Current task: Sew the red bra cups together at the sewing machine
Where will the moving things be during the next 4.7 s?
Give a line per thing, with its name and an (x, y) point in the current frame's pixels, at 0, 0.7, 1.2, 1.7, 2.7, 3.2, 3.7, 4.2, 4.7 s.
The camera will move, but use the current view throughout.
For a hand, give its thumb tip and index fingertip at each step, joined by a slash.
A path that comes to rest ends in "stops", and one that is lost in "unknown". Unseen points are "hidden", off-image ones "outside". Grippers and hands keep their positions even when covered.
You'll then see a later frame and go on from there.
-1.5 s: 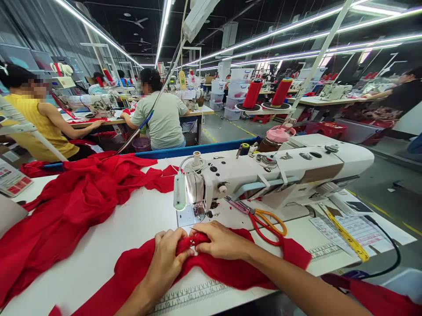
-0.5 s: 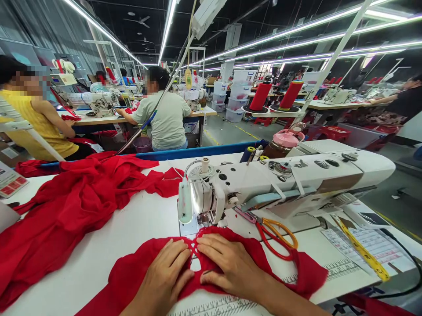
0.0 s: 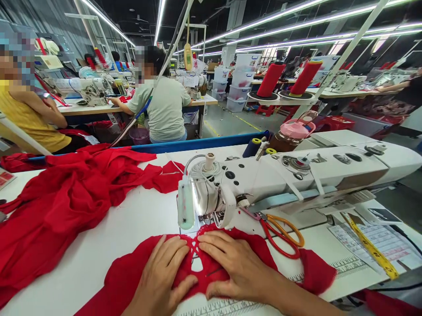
left hand: (193, 275)/(190, 248) (191, 285)/(190, 249) (191, 283)/(189, 248) (190, 284)/(189, 249) (190, 284)/(189, 247) (190, 281)/(198, 254) (189, 277)/(197, 253) (191, 277)/(188, 248) (190, 271)/(187, 249)
right hand: (204, 296)/(198, 246) (210, 303)/(198, 247) (210, 304)/(198, 247) (209, 303)/(198, 247) (209, 301)/(198, 247) (211, 304)/(201, 251) (211, 303)/(199, 253) (211, 300)/(202, 257) (212, 297)/(205, 255)

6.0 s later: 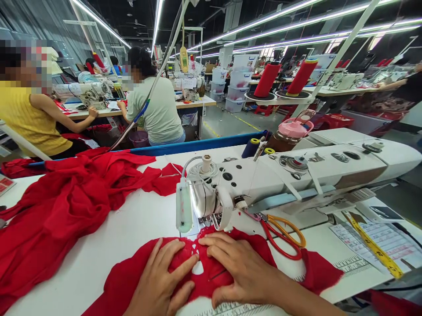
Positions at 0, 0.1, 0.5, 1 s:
left hand: (185, 276)/(196, 256) (185, 275)/(198, 257) (185, 274)/(199, 256) (188, 275)/(188, 250)

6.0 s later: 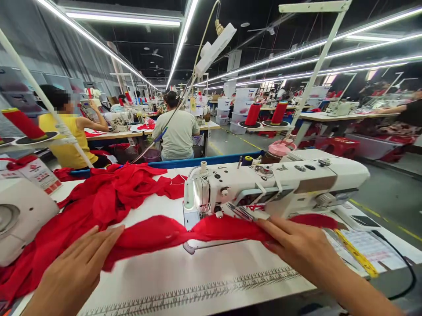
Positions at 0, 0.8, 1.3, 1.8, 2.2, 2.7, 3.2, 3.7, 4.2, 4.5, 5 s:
red bra cups piece: (189, 233) (195, 258) stops
left hand: (92, 258)/(122, 229) (185, 271)/(186, 245) (187, 271)/(191, 244) (186, 280)/(187, 239) (185, 273)/(187, 239) (185, 274)/(195, 248) stops
right hand: (273, 233)/(259, 230) (208, 279)/(201, 248) (201, 279)/(192, 248) (204, 281)/(195, 241) (205, 279)/(196, 241) (205, 278)/(196, 241) (206, 282)/(194, 250) (206, 281)/(193, 247) stops

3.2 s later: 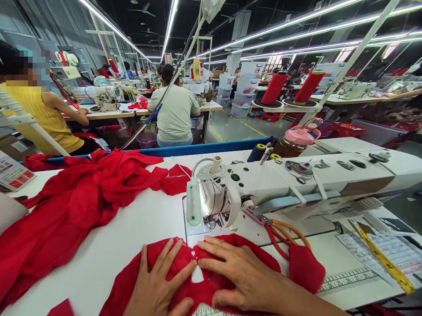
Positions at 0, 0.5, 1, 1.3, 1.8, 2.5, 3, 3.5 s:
left hand: (184, 288)/(198, 260) (186, 288)/(195, 259) (189, 289)/(194, 258) (188, 289)/(194, 259) (186, 288)/(195, 260) (188, 292)/(186, 249) stops

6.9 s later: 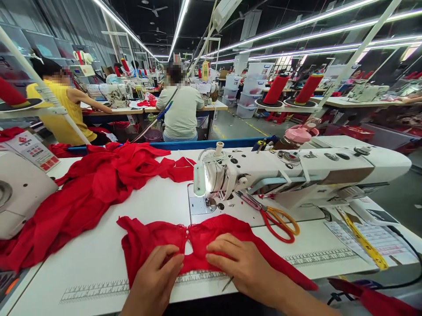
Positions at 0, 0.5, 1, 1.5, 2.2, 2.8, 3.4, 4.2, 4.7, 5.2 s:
thin metal tweezers: (228, 284) (206, 254) (205, 254) (209, 253) (210, 253) (210, 254) (212, 254) (212, 254) hidden hidden
left hand: (178, 265)/(186, 259) (178, 266)/(184, 251) (171, 270)/(185, 252) (174, 279)/(184, 250) (175, 287)/(185, 248) (172, 273)/(184, 253) (164, 282)/(182, 249) (164, 296)/(185, 247) (164, 283)/(184, 248) (207, 314)/(204, 256)
right hand: (222, 257)/(207, 259) (203, 270)/(190, 250) (213, 269)/(190, 236) (219, 272)/(192, 237) (220, 272)/(192, 237) (221, 272)/(192, 238) (228, 270)/(193, 236) (224, 272)/(194, 237) (228, 270)/(206, 250) (310, 258)/(280, 247)

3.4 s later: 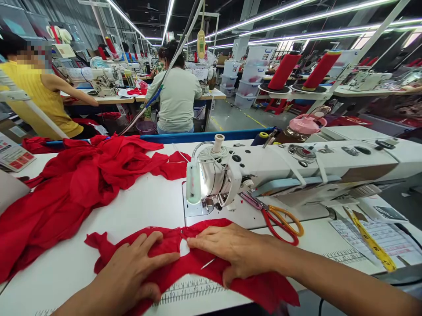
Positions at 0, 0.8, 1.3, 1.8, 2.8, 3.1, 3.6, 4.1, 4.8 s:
thin metal tweezers: (208, 264) (209, 264) hidden hidden (268, 303) (206, 268) (206, 256) stops
left hand: (154, 294)/(175, 255) (153, 314)/(178, 254) (154, 295)/(177, 255) outside/(199, 267) (173, 273)/(189, 267) (176, 265)/(181, 260) (169, 267)/(182, 257) (169, 271)/(182, 258) (167, 285)/(181, 257)
right hand: (226, 281)/(187, 244) (221, 286)/(188, 245) (226, 285)/(201, 261) (320, 269)/(285, 254) (260, 264)/(239, 266) (195, 259)/(192, 259) (206, 271)/(192, 253) (214, 275)/(193, 253) (213, 275)/(191, 251)

